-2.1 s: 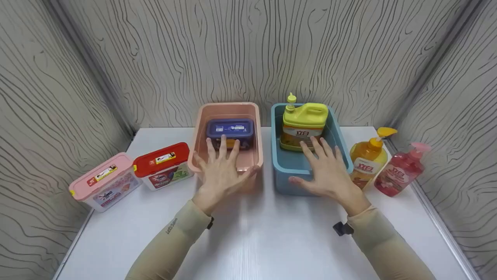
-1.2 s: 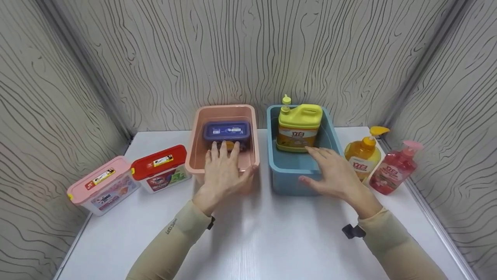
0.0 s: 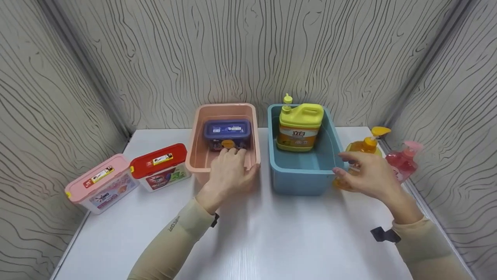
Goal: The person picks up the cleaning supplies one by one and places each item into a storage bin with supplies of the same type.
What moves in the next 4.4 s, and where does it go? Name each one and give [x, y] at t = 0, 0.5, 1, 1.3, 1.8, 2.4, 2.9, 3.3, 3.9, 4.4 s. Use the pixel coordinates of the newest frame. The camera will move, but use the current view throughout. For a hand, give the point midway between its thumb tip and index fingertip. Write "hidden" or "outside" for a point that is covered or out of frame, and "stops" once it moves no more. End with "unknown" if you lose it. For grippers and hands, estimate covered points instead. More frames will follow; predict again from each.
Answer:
left hand: [257, 165] [266, 166] [273, 163] [279, 161] [286, 157] [289, 158] [289, 162] unknown
right hand: [342, 170] [356, 168] [369, 162] [376, 157] [381, 153] [377, 149] stops

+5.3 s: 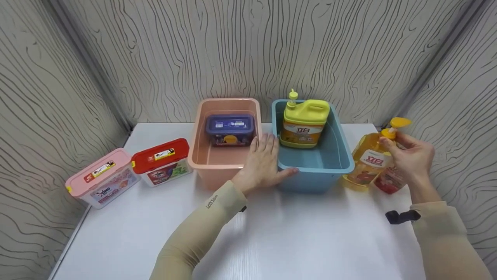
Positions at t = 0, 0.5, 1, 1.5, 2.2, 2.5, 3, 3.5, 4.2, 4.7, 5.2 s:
orange dish soap pump bottle: [373, 158] [379, 150] [384, 138] [385, 128] [368, 118] [356, 115] [341, 116] [328, 119] [310, 122] [301, 125] [293, 130]
right hand: [393, 140] [402, 129] [410, 115] [410, 103] [390, 90] [377, 87] [357, 89] [341, 93] [321, 99] [311, 102] [302, 109]

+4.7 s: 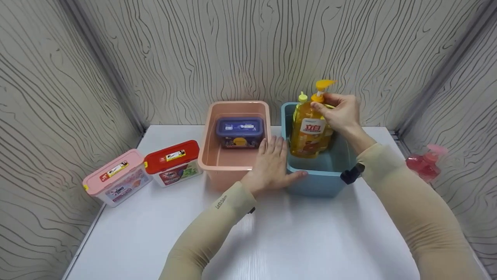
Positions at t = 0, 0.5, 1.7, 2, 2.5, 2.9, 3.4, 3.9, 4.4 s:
orange dish soap pump bottle: [310, 128] [302, 132] [300, 137] [300, 138] stops
right hand: [321, 105] [311, 112] [309, 119] [307, 120] [309, 124] [312, 125] [312, 126] [313, 126] [317, 128]

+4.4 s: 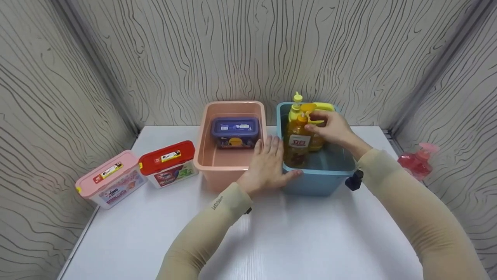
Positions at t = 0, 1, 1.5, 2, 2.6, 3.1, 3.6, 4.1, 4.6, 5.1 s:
right hand: [312, 128] [323, 141] [333, 145] [341, 148] [352, 153] [362, 158] [374, 165] [389, 168] [407, 169] [423, 166]

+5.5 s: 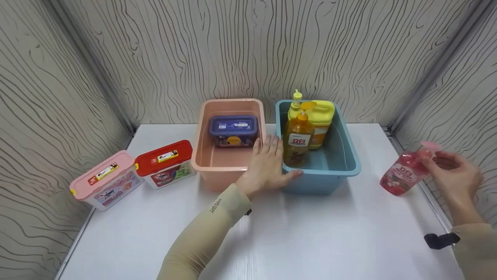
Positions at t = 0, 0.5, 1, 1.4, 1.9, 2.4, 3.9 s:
pink dish soap pump bottle: [405, 173] [405, 173] [405, 173] [404, 171] [407, 172] [405, 173] [405, 160]
right hand: [432, 161] [431, 162] [426, 160] [428, 160] [429, 159] [431, 158] [437, 140]

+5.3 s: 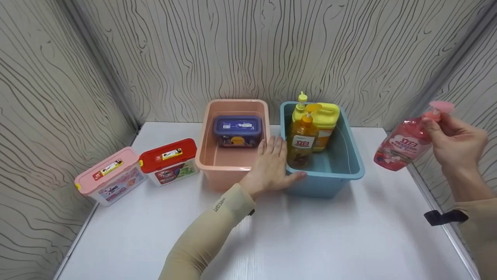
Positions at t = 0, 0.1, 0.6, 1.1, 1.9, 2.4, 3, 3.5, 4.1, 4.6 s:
pink dish soap pump bottle: [405, 143] [403, 141] [392, 133] [374, 127] [349, 127] [343, 131] [338, 138] [335, 143] [332, 147] [328, 153]
right hand: [435, 120] [433, 118] [419, 109] [396, 104] [364, 106] [355, 112] [349, 120] [347, 125] [341, 132] [336, 141]

